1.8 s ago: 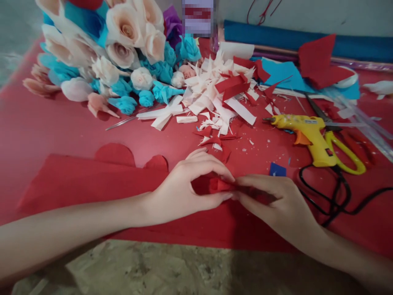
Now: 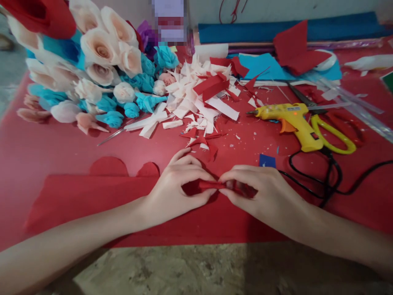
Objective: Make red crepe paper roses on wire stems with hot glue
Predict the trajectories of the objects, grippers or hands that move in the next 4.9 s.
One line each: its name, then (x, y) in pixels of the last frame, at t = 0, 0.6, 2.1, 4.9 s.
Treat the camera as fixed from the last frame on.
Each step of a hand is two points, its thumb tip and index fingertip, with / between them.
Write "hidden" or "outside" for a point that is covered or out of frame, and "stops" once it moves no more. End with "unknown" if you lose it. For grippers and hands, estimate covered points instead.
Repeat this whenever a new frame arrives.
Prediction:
red crepe paper rosebud on wire stem: (211, 185) (212, 184) (207, 177) (207, 178)
yellow hot glue gun: (293, 120) (293, 120) (299, 165) hidden
left hand: (214, 188)/(216, 185) (211, 186)/(217, 183) (209, 179)/(209, 176) (208, 182)/(211, 178)
right hand: (225, 189)/(223, 187) (316, 130)/(321, 121) (280, 183)/(323, 197) unknown

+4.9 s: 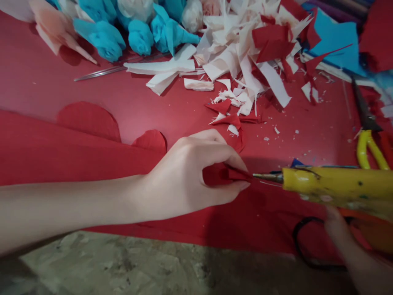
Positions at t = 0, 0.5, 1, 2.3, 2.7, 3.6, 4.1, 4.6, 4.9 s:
red crepe paper rosebud on wire stem: (238, 175) (238, 174) (239, 175) (241, 186) (240, 187) (246, 201) stops
left hand: (240, 181)/(245, 177) (242, 181)/(244, 176) (242, 180)/(243, 176) (249, 197)/(249, 190) (245, 197)/(249, 190) (250, 205)/(265, 209) (250, 209)/(263, 212) (251, 210)/(256, 205) (251, 210)/(256, 205)

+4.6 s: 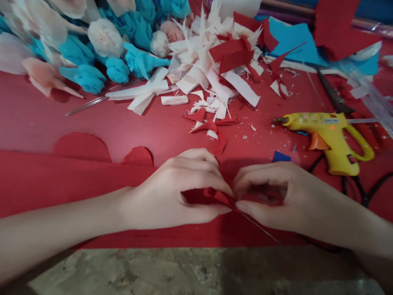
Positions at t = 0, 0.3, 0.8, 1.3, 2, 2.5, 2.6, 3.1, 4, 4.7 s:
right hand: (237, 204)/(238, 210) (237, 203)/(238, 209) (236, 204)/(238, 211) (233, 202)/(236, 208) (230, 195)/(235, 205) (231, 194)/(236, 204) (232, 195)/(236, 205) (233, 197)/(237, 207) (232, 204)/(235, 210) (235, 205)/(237, 211)

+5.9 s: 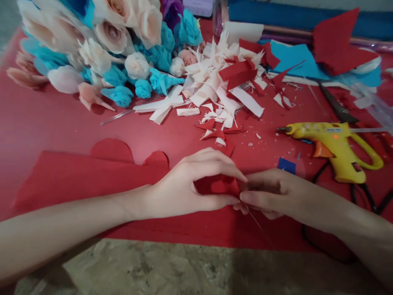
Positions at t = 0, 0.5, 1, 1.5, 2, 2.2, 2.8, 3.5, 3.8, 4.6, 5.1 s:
red crepe paper rosebud on wire stem: (230, 188) (233, 181) (238, 176) (246, 172) (243, 174) (243, 177) (243, 178) (241, 177) (242, 177) (244, 173) (251, 171)
left hand: (235, 197)/(245, 182) (239, 205)/(232, 192) (236, 193)/(233, 193) (229, 184)/(233, 185) (231, 186)/(230, 183) (232, 185)/(226, 185) (232, 186)/(214, 191) (239, 192)/(230, 184) (234, 185)/(230, 185) (218, 161)/(213, 181) (231, 178)/(224, 178)
right hand: (237, 194)/(238, 208) (237, 198)/(242, 206) (233, 193)/(241, 195) (245, 185)/(252, 189) (242, 197)/(245, 193) (239, 203)/(242, 196) (237, 208)/(240, 204) (232, 203)/(240, 198) (229, 208)/(238, 200) (235, 196)/(239, 192) (238, 190)/(236, 186)

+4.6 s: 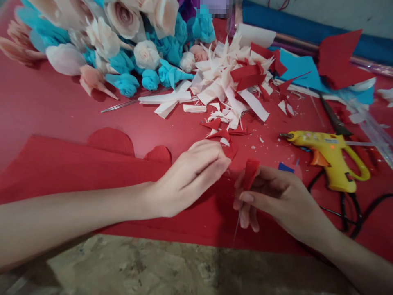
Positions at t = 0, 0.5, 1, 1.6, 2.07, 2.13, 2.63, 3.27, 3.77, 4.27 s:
red crepe paper rosebud on wire stem: (250, 175) (259, 173) (258, 166) (299, 151) (299, 134) (297, 132) (314, 115) hidden hidden hidden
left hand: (228, 161)/(220, 181) (238, 179)/(231, 179) (228, 170)/(239, 159) (228, 143)/(210, 153) (219, 130)/(228, 126) (220, 139)/(236, 126) (234, 154)/(234, 159) (217, 135)/(201, 143) (218, 137)/(202, 143) (221, 141)/(205, 143)
right hand: (240, 197)/(243, 193) (244, 192)/(242, 187) (246, 181)/(246, 180) (281, 170)/(277, 175) (282, 159)/(263, 157) (280, 158)/(260, 155) (293, 144)/(279, 146) unknown

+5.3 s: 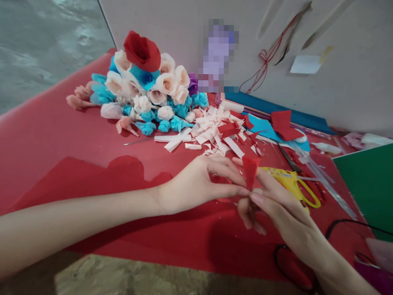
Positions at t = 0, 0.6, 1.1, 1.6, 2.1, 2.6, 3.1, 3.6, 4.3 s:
red crepe paper rosebud on wire stem: (250, 174) (250, 155) (245, 162) (253, 156) (263, 149) (260, 149) (249, 155) (243, 160) (253, 156)
left hand: (247, 194)/(250, 195) (241, 174)/(239, 179) (252, 184)/(245, 187) (238, 169)/(235, 172) (236, 159)/(235, 167) (240, 173)/(227, 179) (235, 172)/(243, 161) (243, 177)/(237, 182) (236, 166)/(235, 174)
right hand: (250, 191)/(237, 169) (258, 190)/(254, 210) (253, 194)/(242, 203) unknown

